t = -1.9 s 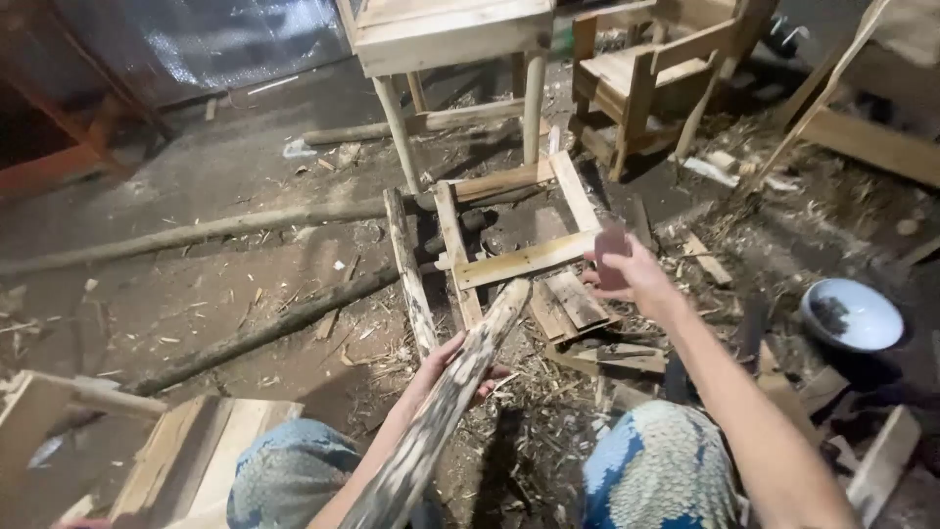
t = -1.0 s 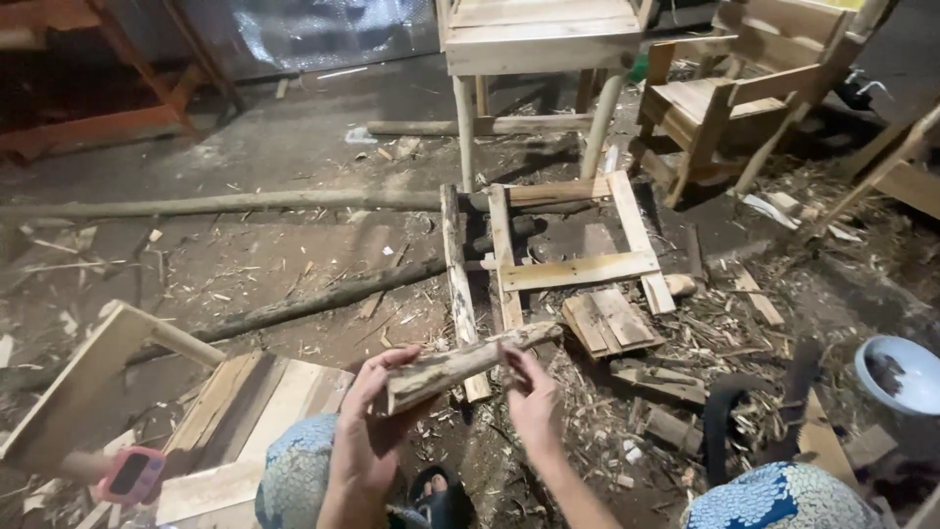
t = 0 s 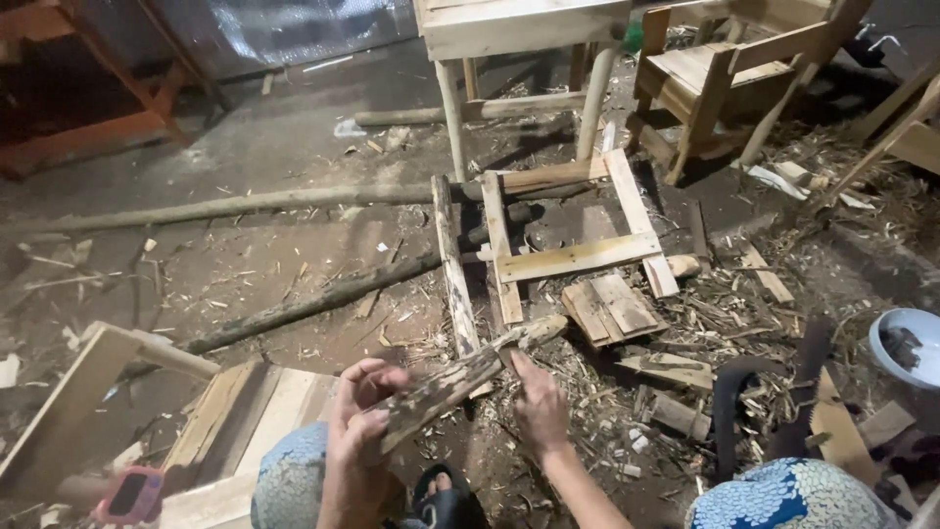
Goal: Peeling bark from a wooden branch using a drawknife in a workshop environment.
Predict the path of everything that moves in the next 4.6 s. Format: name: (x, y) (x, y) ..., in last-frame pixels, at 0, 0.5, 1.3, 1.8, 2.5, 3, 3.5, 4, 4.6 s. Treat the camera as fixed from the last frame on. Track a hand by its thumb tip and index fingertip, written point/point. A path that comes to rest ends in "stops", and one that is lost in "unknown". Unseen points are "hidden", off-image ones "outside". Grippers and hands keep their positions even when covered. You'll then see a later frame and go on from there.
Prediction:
short partly peeled branch: (464, 376) (449, 388) (472, 372) (460, 358) (461, 352) (461, 339) (477, 350) (472, 362) (430, 397)
folded piece of sandpaper: (510, 357) (464, 378) (441, 392) (551, 357) (513, 342) (514, 347) (460, 362) (431, 382) (458, 382)
left hand: (388, 420)/(384, 364) (341, 391)/(360, 416) (338, 386)/(364, 416) (281, 358)/(342, 366) (296, 371)/(355, 374) (405, 355)/(379, 315) (400, 377)/(412, 380) (383, 405)/(385, 404) (312, 413)/(318, 418)
right hand: (523, 384)/(509, 351) (500, 412)/(460, 366) (471, 461)/(434, 380) (553, 385)/(559, 348) (516, 368)/(514, 343) (520, 365)/(515, 333) (487, 399)/(458, 347) (462, 410)/(428, 375) (487, 395)/(448, 369)

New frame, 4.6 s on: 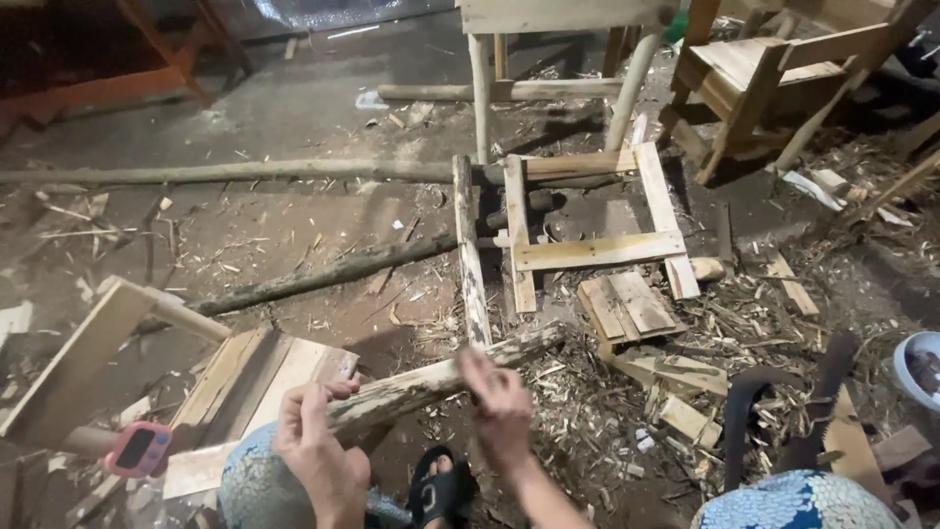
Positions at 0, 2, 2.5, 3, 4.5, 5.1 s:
folded piece of sandpaper: (467, 367) (461, 365) (462, 366) (458, 369) (512, 354) (513, 372)
right hand: (495, 383)/(458, 355) (472, 391)/(459, 346) (475, 392)/(460, 345) (474, 394)/(459, 347) (522, 379)/(509, 345) (529, 408)/(510, 359)

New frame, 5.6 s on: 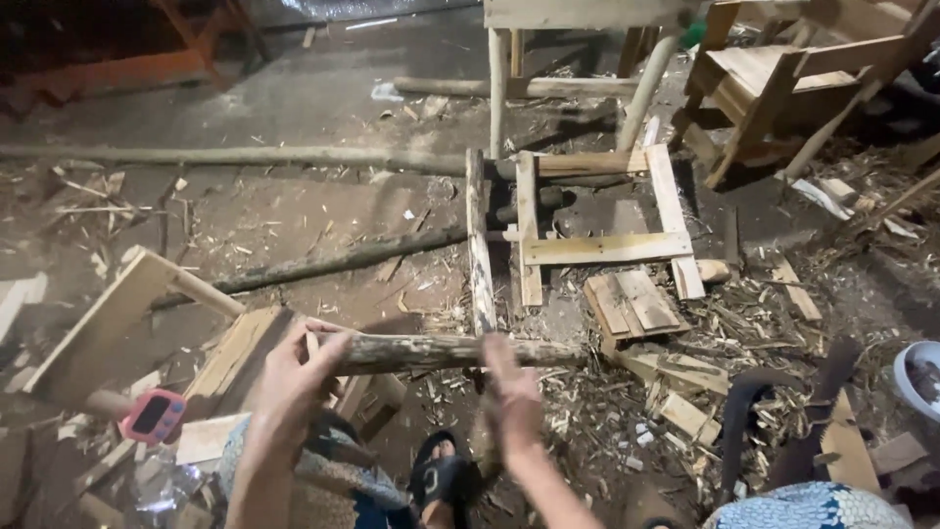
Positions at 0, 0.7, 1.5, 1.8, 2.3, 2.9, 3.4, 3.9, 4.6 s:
short partly peeled branch: (441, 353) (462, 340) (446, 339) (441, 336) (443, 334) (444, 335) (446, 343) stops
folded piece of sandpaper: (489, 353) (420, 341) (503, 334) (558, 333) (581, 342) (520, 324) (483, 331) (543, 350) (540, 342)
left hand: (345, 343)/(341, 341) (371, 332)/(347, 323) (366, 327)/(340, 310) (362, 328)/(337, 314) (365, 325)/(343, 314) (356, 320)/(332, 308) (370, 348)/(352, 315) (348, 366)/(349, 346) (370, 353)/(348, 299)
right hand: (503, 372)/(493, 341) (462, 366)/(433, 325) (519, 350)/(509, 315) (560, 346)/(559, 319) (576, 357)/(578, 344) (533, 355)/(526, 314) (513, 346)/(501, 319) (560, 365)/(542, 338) (541, 358)/(535, 332)

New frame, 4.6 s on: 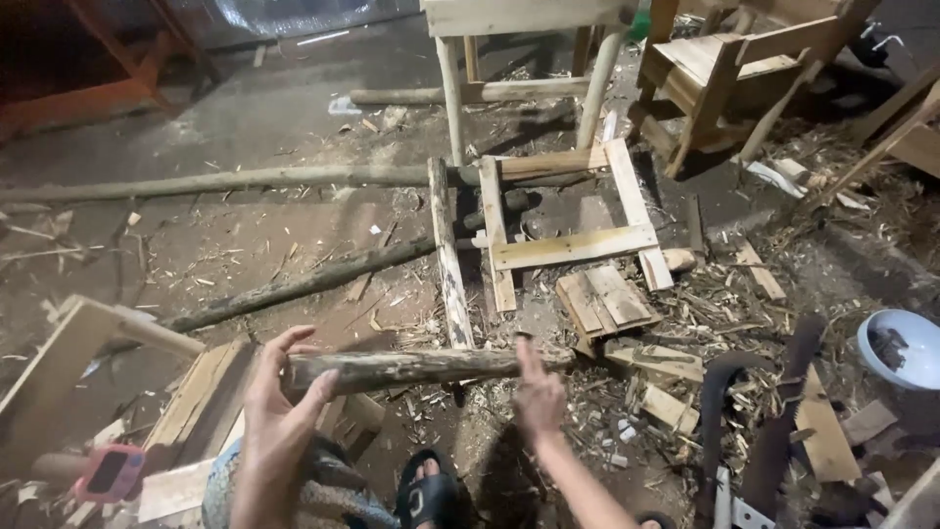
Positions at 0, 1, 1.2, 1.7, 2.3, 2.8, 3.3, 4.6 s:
short partly peeled branch: (423, 366) (452, 389) (453, 393) (421, 347) (390, 342) (400, 348) (397, 347) (415, 349)
folded piece of sandpaper: (523, 347) (607, 325) stops
dark curved sickle knife: (712, 394) (727, 387) (727, 376) (541, 344) (503, 336) (504, 339) (497, 336) (508, 348)
left hand: (339, 381)/(313, 327) (439, 354)/(468, 352) (454, 364)/(494, 367) (337, 318)/(407, 320) (247, 349)/(274, 339) (220, 357)/(308, 356) (225, 356)/(315, 355) (242, 341)/(326, 358)
right hand: (526, 363)/(518, 337) (703, 429)/(734, 421) (707, 419)/(720, 414) (550, 371)/(547, 347) (522, 373)/(520, 354) (516, 378)/(512, 367) (515, 383)/(505, 381) (516, 379)/(515, 391)

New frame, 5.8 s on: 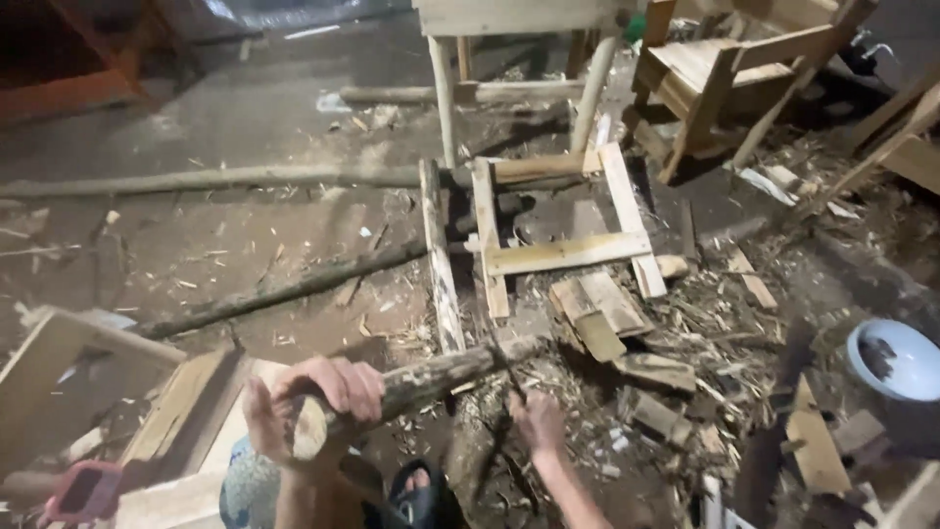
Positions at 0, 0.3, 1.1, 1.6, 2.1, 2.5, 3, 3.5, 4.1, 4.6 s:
short partly peeled branch: (416, 382) (403, 379) (409, 387) (403, 381) (407, 385) (405, 385) (400, 382) (398, 385) (392, 381) (396, 378)
dark curved sickle knife: (502, 363) (495, 357) (494, 358) (517, 332) (507, 336) (501, 337) (523, 331) (503, 338) (485, 363) (490, 354)
left hand: (248, 380)/(338, 409) (245, 380)/(331, 409) (249, 389)/(338, 419) (239, 386)/(328, 413) (238, 388)/(329, 415) (241, 389)/(327, 415) (235, 390)/(324, 415) (241, 391)/(325, 418) (223, 396)/(299, 391) (228, 392)/(306, 399)
right hand: (512, 398)/(515, 403) (507, 395)/(515, 413) (517, 395)/(512, 408) (534, 381)/(528, 379) (531, 374)/(526, 385) (522, 371)/(513, 385) (541, 372)/(529, 375) (527, 372)/(516, 384) (507, 392)/(500, 394) (508, 398)/(501, 389)

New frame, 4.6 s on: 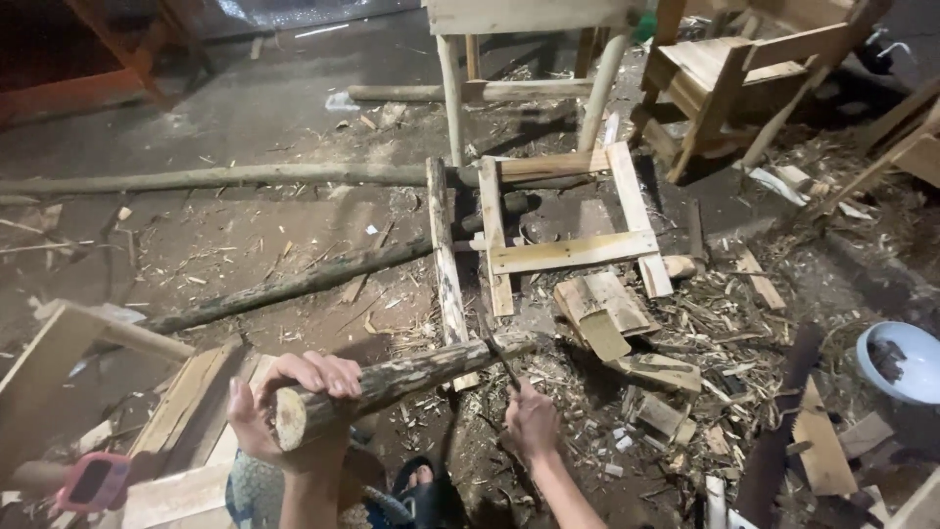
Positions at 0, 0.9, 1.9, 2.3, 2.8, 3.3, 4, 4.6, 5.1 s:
short partly peeled branch: (407, 375) (417, 395) (424, 396) (407, 391) (404, 383) (407, 371) (412, 361) (412, 362) (420, 368)
dark curved sickle knife: (498, 354) (514, 363) (513, 365) (528, 367) (536, 347) (512, 361) (506, 344) (496, 341) (493, 348)
left hand: (243, 386)/(318, 394) (263, 387)/(338, 420) (266, 396)/(340, 436) (244, 386)/(323, 411) (212, 393)/(314, 388) (256, 412)/(318, 382) (258, 391)/(328, 386) (274, 397)/(343, 394) (286, 401)/(347, 401)
right hand: (517, 399)/(509, 389) (527, 397)/(518, 393) (528, 412)/(531, 405) (539, 400)/(543, 405) (545, 384)/(548, 378) (519, 386)/(512, 379) (513, 373)/(515, 353) (509, 366)/(510, 356) (513, 383)/(507, 362)

